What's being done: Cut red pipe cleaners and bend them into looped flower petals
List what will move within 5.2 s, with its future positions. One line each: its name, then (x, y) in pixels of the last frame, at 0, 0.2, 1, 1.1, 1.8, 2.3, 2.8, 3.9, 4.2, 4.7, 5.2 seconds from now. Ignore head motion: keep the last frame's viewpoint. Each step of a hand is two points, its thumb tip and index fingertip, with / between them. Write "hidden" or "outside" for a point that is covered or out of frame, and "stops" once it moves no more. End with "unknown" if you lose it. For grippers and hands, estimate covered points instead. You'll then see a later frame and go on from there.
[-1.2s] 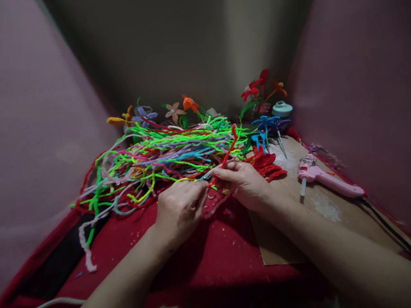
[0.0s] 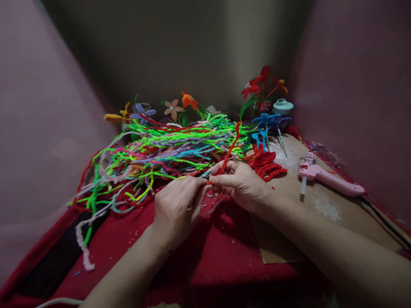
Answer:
scissors with red and yellow handles: (205, 175) (205, 175) (205, 175) (205, 175) (205, 175) (195, 181) (181, 166) (198, 177) (197, 177) (198, 178) (202, 178)
red pipe cleaner: (226, 160) (228, 159) (224, 163) (225, 162) (220, 162) (228, 154) (233, 148) (232, 152) stops
left hand: (207, 189)/(207, 186) (202, 185)/(202, 183) (204, 184)/(205, 190) (205, 184)/(205, 194) (191, 177)/(191, 178) (186, 191)/(188, 180) (178, 177)/(182, 159) (184, 188)/(193, 170) (182, 191)/(192, 171) (184, 195)/(192, 172) (187, 192)/(198, 173)
right hand: (210, 179)/(215, 173) (214, 172)/(217, 166) (212, 173)/(213, 176) (211, 174)/(213, 178) (221, 160)/(222, 163) (230, 153)/(231, 153) (230, 151)/(229, 150) (224, 157)/(224, 158) (224, 157)/(224, 161) (223, 157)/(225, 162) (225, 157)/(228, 160)

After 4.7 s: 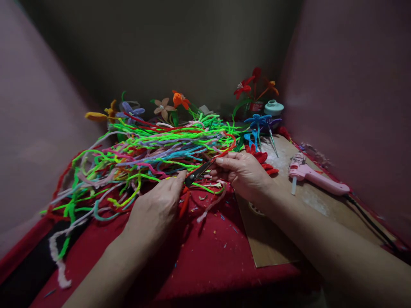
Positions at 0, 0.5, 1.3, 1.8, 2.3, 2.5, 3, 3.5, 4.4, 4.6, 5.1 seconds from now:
scissors with red and yellow handles: (189, 181) (192, 182) (195, 183) (196, 185) (184, 177) (176, 180) (181, 183) (185, 187) stops
red pipe cleaner: (222, 155) (223, 154) (225, 154) (225, 154) (225, 154) (229, 149) (211, 168) (202, 176) (195, 183) (185, 185) (183, 195)
left hand: (174, 199)/(183, 175) (177, 196)/(189, 175) (186, 197)/(195, 176) (189, 199)/(199, 178) (183, 191)/(187, 172) (174, 189)/(178, 178) (203, 190)/(204, 164) (178, 177)/(189, 189) (200, 188)/(200, 189) (194, 188)/(192, 188) (176, 184)/(167, 189)
right hand: (214, 159)/(216, 164) (217, 159)/(219, 162) (217, 161)/(218, 162) (218, 161)/(217, 162) (219, 161)/(218, 162) (230, 148)/(231, 150) (213, 169)/(215, 168) (220, 155)/(220, 156) (198, 205)/(195, 211) (200, 201)/(197, 205) (196, 206)/(197, 212)

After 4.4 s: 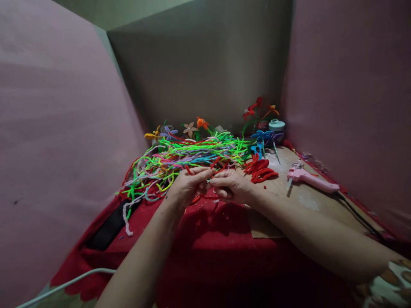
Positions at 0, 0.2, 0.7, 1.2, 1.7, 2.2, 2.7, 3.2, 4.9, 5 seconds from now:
scissors with red and yellow handles: (203, 190) (203, 190) (203, 190) (203, 190) (207, 191) (186, 191) (195, 190) (200, 192) (202, 196) (202, 196)
red pipe cleaner: (209, 169) (204, 171) (203, 177) (213, 171) (223, 189) (227, 187) (226, 192) (230, 193) (241, 196) (241, 196)
left hand: (212, 171)/(212, 174) (209, 172)/(208, 173) (199, 170)/(194, 174) (179, 167)/(178, 167) (191, 189)/(194, 190) (177, 188)/(187, 181) (179, 188)/(195, 179) (186, 189)/(202, 181) (195, 193)/(207, 191) unknown
right hand: (211, 182)/(209, 188) (212, 180)/(210, 184) (210, 184)/(210, 188) (215, 177)/(215, 181) (218, 174)/(220, 178) (221, 167)/(223, 171) (219, 173)/(221, 177) (222, 177)/(224, 180) (227, 186)/(223, 187) (227, 186)/(222, 187)

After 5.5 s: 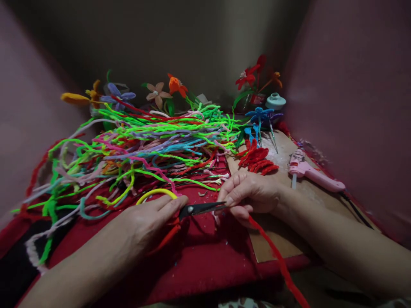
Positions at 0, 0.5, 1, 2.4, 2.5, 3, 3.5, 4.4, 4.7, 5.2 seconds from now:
scissors with red and yellow handles: (184, 211) (169, 183) (179, 186) (179, 186) (179, 186) (179, 186) (179, 186) hidden hidden hidden
red pipe cleaner: (254, 224) (254, 218) (239, 247) (212, 136) (210, 138) (212, 143) (215, 143) (206, 162) (209, 165) (209, 167)
left hand: (169, 221)/(193, 209) (162, 190)/(171, 180) (218, 168)/(213, 185) (213, 132)/(212, 142) (215, 134)/(214, 146) (221, 144)/(222, 146) (219, 133)/(216, 138) (214, 161)/(211, 161) (211, 159)/(209, 163) (211, 158)/(208, 160)
right hand: (229, 204)/(222, 209) (220, 185)/(219, 191) (216, 189)/(218, 199) (211, 160)/(205, 160) (210, 164)/(207, 167) (217, 156)/(211, 155) (220, 158)/(218, 161) (214, 164)/(210, 169) (214, 167)/(210, 167) (215, 167)/(211, 165)

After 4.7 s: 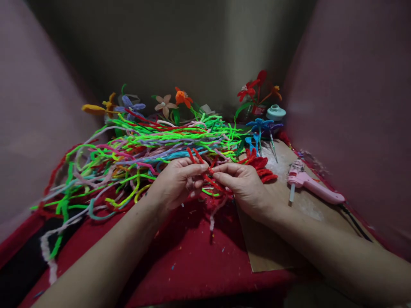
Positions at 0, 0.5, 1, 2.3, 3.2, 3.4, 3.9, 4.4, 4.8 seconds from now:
scissors with red and yellow handles: hidden hidden (170, 192) (181, 188) (182, 190) (182, 191) (182, 192) stops
red pipe cleaner: (208, 173) (208, 175) (218, 163) (221, 197) (220, 200) (221, 203) (222, 203) (222, 203) (223, 206)
left hand: (210, 168)/(208, 171) (210, 167)/(207, 168) (172, 191)/(168, 194) (165, 197)/(163, 204) (168, 191)/(165, 205) (169, 191)/(167, 205) (162, 198)/(170, 207) (165, 195)/(173, 205) (163, 205)/(169, 208)
right hand: (212, 175)/(209, 175) (214, 175)/(210, 173) (226, 170)/(226, 170) (220, 176)/(227, 181) (221, 181)/(224, 181) (221, 181)/(223, 182) (221, 181)/(221, 182) (220, 180)/(222, 184) (219, 182)/(224, 185)

